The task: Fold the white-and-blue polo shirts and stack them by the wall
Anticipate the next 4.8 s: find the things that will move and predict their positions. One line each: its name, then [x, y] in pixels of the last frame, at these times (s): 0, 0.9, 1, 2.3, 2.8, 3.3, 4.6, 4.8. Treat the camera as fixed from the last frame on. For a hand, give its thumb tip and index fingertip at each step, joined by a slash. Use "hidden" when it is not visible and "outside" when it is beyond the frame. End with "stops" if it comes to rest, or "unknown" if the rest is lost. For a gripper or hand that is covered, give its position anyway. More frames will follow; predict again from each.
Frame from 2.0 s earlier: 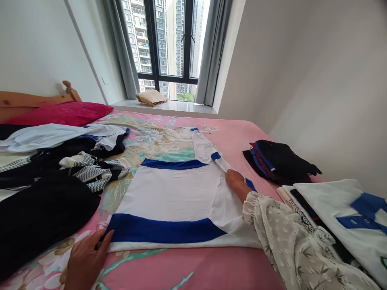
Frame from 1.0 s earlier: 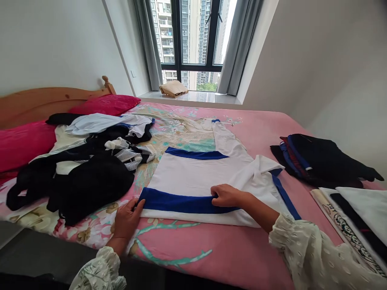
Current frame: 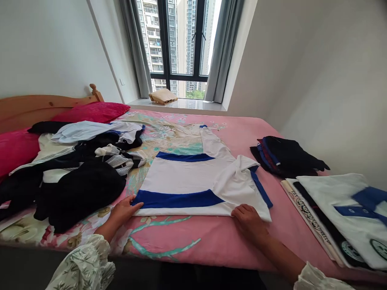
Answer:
white-and-blue long-sleeved polo shirt: [198, 180] [204, 175] [204, 175] [221, 170] [218, 172] stops
left hand: [142, 202]/[139, 197] [173, 200]/[170, 192] [177, 197]/[173, 189] [238, 136]/[234, 136] unknown
right hand: [241, 215]/[234, 215] [268, 218]/[269, 220] [268, 217]/[269, 221] [274, 206]/[268, 204] [274, 211]/[270, 199] [271, 211]/[269, 198] [280, 204]/[272, 196] [250, 213]/[244, 197]

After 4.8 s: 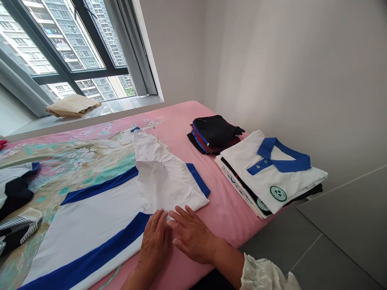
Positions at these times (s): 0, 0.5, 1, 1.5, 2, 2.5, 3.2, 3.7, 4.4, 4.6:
white-and-blue long-sleeved polo shirt: [128, 205] [120, 212] [124, 215] [120, 217] [119, 218] [120, 216] [121, 209] [118, 219] [122, 225] [110, 231]
left hand: [166, 228]/[169, 210] [126, 263]/[131, 240] outside outside outside/[76, 277] [93, 237]/[96, 224] [123, 156]/[127, 153] [98, 233]/[95, 234] outside outside/[11, 259]
right hand: [175, 239]/[168, 220] [163, 237]/[157, 221] [167, 235]/[162, 218] unknown

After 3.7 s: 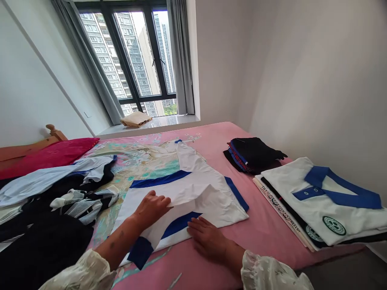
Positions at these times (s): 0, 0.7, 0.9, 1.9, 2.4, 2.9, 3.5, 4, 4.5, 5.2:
left hand: [172, 206]/[168, 207] [134, 256]/[139, 247] [137, 205]/[141, 200] [109, 259]/[118, 255] [107, 253]/[117, 240] [111, 260]/[120, 246] [139, 232]/[144, 223] [185, 191]/[186, 190] [182, 190]/[184, 187] [183, 215]/[181, 203]
right hand: [196, 241]/[188, 229] [189, 248]/[182, 237] [188, 249]/[182, 236] unknown

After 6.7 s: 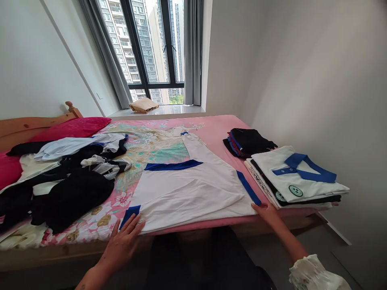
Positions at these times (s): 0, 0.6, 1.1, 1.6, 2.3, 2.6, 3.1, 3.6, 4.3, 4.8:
white-and-blue long-sleeved polo shirt: [191, 191] [191, 192] [190, 191] [189, 191] [186, 190] [187, 188] [187, 189] [189, 192] [186, 188] [186, 184]
left hand: [135, 234]/[145, 222] [178, 219]/[174, 204] [161, 217]/[160, 204] [157, 211]/[157, 199] [167, 209]/[164, 197] [162, 210]/[159, 196] [160, 211]/[158, 198] [155, 180]/[157, 175] [152, 162]/[153, 164] [151, 166]/[151, 163]
right hand: [252, 203]/[258, 201] [216, 213]/[217, 200] [202, 205]/[201, 193] [197, 202]/[198, 191] [203, 192]/[203, 180] [217, 198]/[220, 185] [220, 201]/[220, 187] [210, 174]/[208, 170] [195, 159]/[192, 157] [194, 144]/[197, 141]

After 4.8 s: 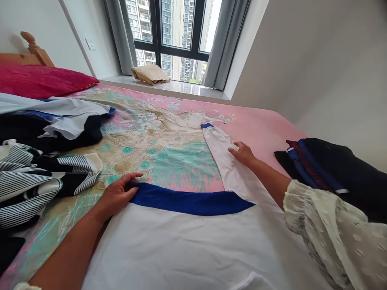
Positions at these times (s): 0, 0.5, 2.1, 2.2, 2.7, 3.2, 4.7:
white-and-blue long-sleeved polo shirt: [215, 256] [205, 244] outside outside hidden outside outside
left hand: [138, 187]/[141, 175] [139, 190]/[143, 179] outside/[98, 279] outside/[97, 277] outside outside unknown

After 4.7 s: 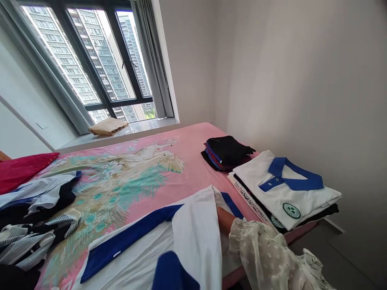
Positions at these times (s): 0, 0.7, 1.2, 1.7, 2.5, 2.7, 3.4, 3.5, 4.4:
white-and-blue long-sleeved polo shirt: [164, 246] [167, 256] [169, 265] [171, 263] [181, 257] [175, 259] [169, 261] [171, 256] [169, 260]

